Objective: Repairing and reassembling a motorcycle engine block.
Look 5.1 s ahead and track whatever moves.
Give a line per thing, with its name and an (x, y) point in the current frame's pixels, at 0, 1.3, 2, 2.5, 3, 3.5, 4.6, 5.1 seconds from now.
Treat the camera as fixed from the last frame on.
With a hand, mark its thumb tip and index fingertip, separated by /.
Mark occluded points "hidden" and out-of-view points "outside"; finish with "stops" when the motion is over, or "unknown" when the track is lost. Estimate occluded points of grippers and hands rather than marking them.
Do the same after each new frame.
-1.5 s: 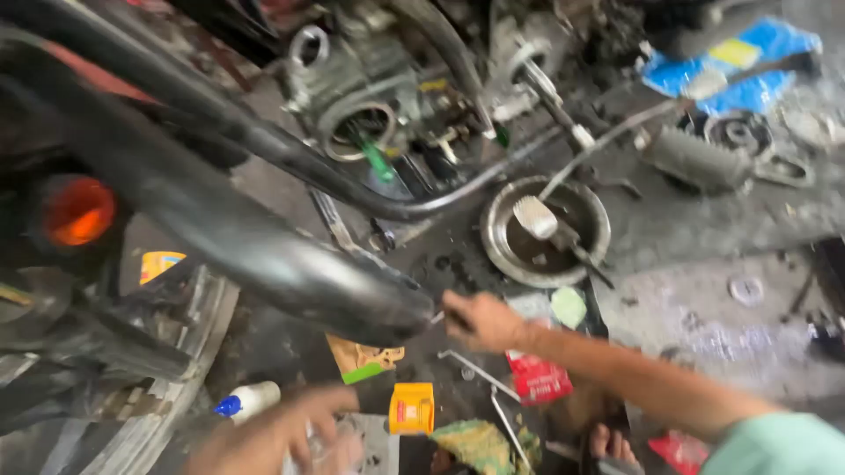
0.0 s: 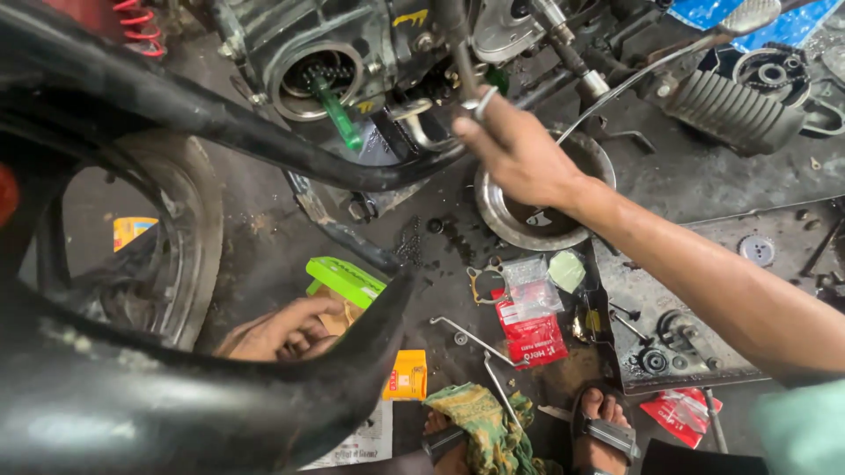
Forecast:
L-shaped metal hex key: (485, 102) hidden (494, 106) (488, 88) (482, 70) (465, 103) (490, 318) (491, 320)
right hand: (459, 121)/(459, 110) (438, 141)/(454, 114) (485, 101)/(456, 116) (513, 73)/(517, 38) (506, 72)/(511, 41) (504, 78)/(505, 49) (479, 65)/(478, 36) (478, 59)/(478, 35)

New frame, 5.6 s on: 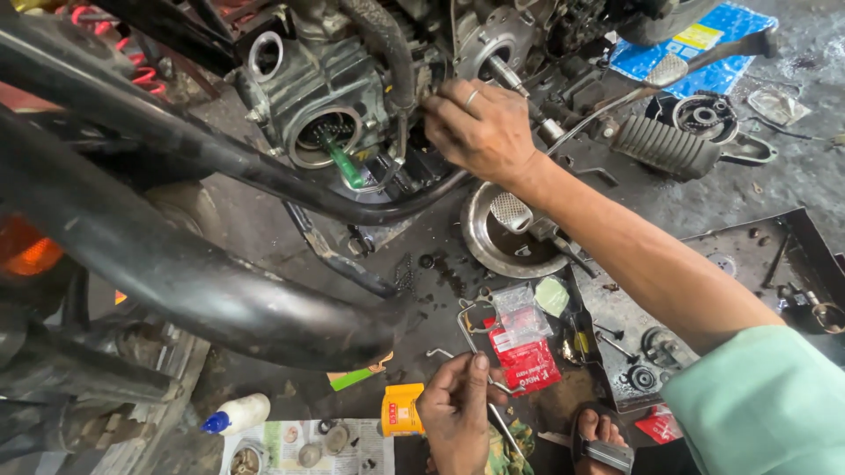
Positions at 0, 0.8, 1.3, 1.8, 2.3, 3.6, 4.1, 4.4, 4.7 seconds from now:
L-shaped metal hex key: (467, 334) (464, 330) (463, 333) (463, 335) (442, 299) hidden (440, 120) (433, 135) (431, 135)
left hand: (482, 361)/(488, 360) (479, 358)/(483, 358) (479, 360)/(483, 358) (477, 362)/(482, 358) (459, 330)/(466, 326) (434, 134)/(439, 133) (440, 136)/(452, 138) (448, 157)/(443, 148) (439, 155)/(437, 148)
right hand: (430, 117)/(429, 101) (431, 116)/(432, 102) (431, 119)/(431, 100) (431, 114)/(434, 99) (440, 117)/(441, 101) (499, 193)/(502, 181) (497, 191)/(498, 176) stops

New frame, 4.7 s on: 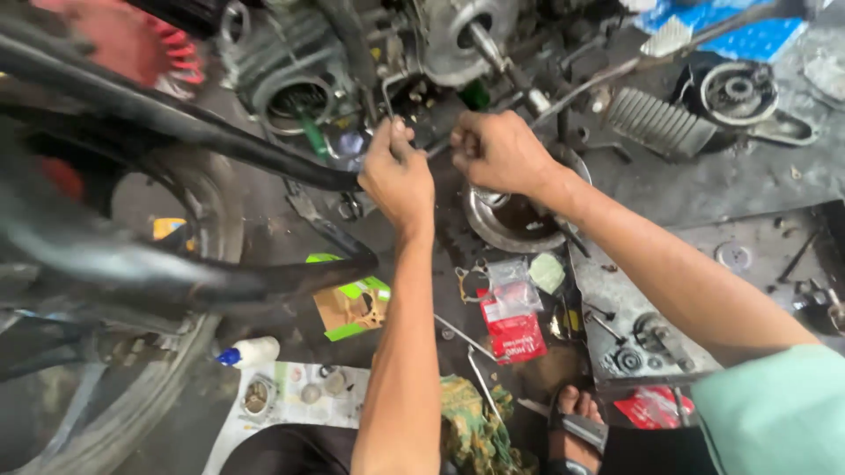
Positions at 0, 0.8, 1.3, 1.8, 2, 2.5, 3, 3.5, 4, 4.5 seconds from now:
yellow-green patterned rag: (475, 425) (475, 425) (475, 425) (476, 433) (477, 428) (412, 166) (391, 154) (388, 137) (393, 163) (402, 159)
left hand: (395, 123)/(396, 115) (400, 99)/(411, 107) (400, 115)/(411, 124) (392, 124)/(395, 135) (389, 117)/(394, 118) (384, 157)/(385, 137) (354, 409)/(339, 397) (368, 275)/(341, 305) (362, 269)/(338, 300) (361, 267)/(338, 295)
right hand: (461, 157)/(461, 142) (467, 158)/(464, 139) (458, 164)/(456, 148) (499, 457)/(453, 422) (460, 389)/(466, 377) (396, 100)/(404, 104) (392, 81)/(386, 95) (399, 98)/(394, 97) (384, 113)/(389, 102) (386, 111)/(391, 98)

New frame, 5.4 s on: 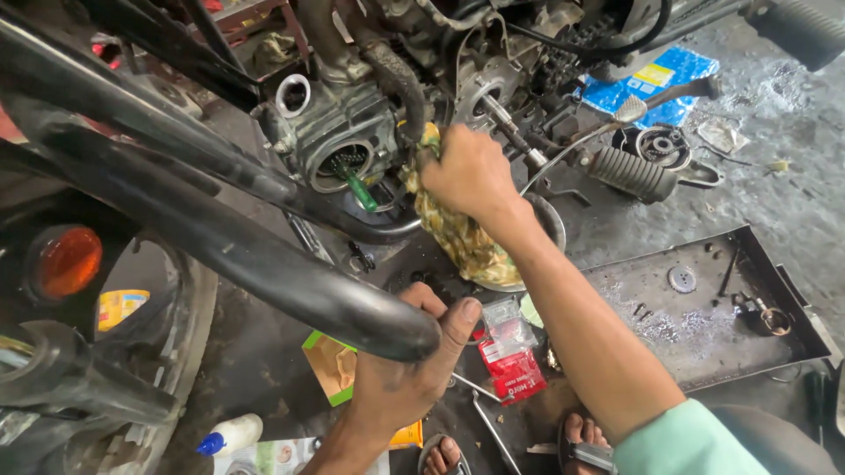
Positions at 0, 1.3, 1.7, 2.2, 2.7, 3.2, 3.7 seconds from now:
yellow-green patterned rag: (458, 224) (470, 208) (462, 205) (430, 198) (454, 229) (451, 226) (446, 226)
left hand: (470, 310)/(442, 339) (434, 319)/(418, 331) unknown
right hand: (425, 155)/(449, 156) (448, 175)/(458, 164) (438, 149)/(444, 149) (418, 168)/(419, 166) (433, 164)/(449, 164) (439, 172)/(440, 176) (430, 171)/(436, 169)

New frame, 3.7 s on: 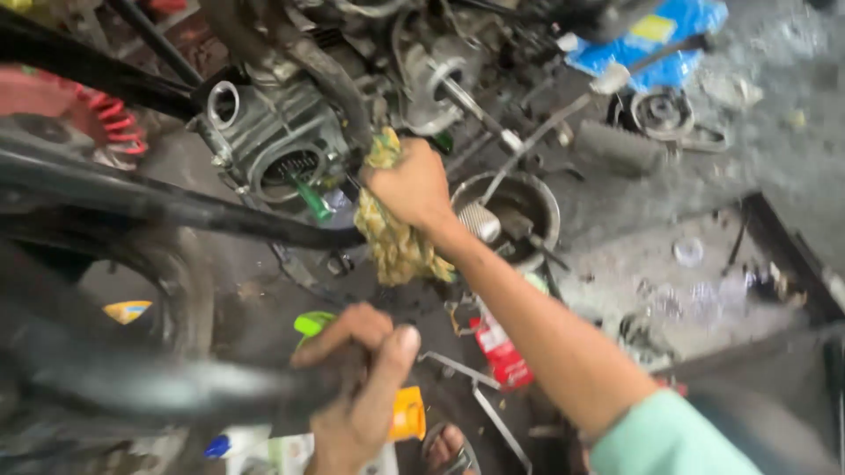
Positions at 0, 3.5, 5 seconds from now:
yellow-green patterned rag: (393, 231) hidden (375, 269)
left hand: (404, 337)/(378, 369) (293, 222)/(269, 197) (308, 153)/(299, 149)
right hand: (369, 175)/(381, 171) (347, 192)/(326, 158) (328, 189)/(320, 185)

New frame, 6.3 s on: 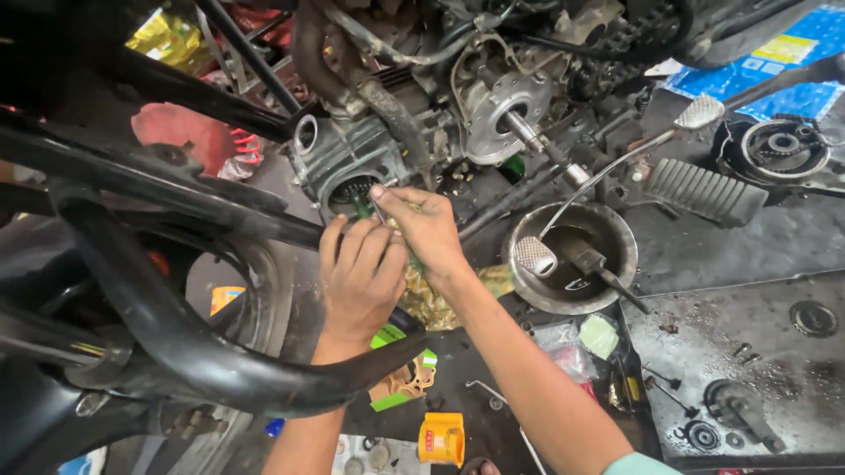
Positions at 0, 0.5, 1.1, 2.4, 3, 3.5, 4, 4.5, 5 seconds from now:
yellow-green patterned rag: (430, 290) (419, 280) (411, 272) (423, 277) (409, 273) (425, 290) (402, 275) (408, 273) (408, 273)
left hand: (400, 252)/(398, 238) (385, 237)/(386, 221) (361, 172)/(358, 162) (391, 240)/(398, 220) (362, 180)/(363, 168) (389, 255)/(395, 235) (350, 180)/(348, 167) stops
right hand: (378, 191)/(373, 205) (376, 197)/(372, 212) (380, 199)/(375, 202) (382, 195)/(375, 200) (383, 194)/(376, 198) (373, 201)/(369, 205) (378, 197)/(374, 203) (373, 250)/(376, 220) (385, 215)/(378, 206)

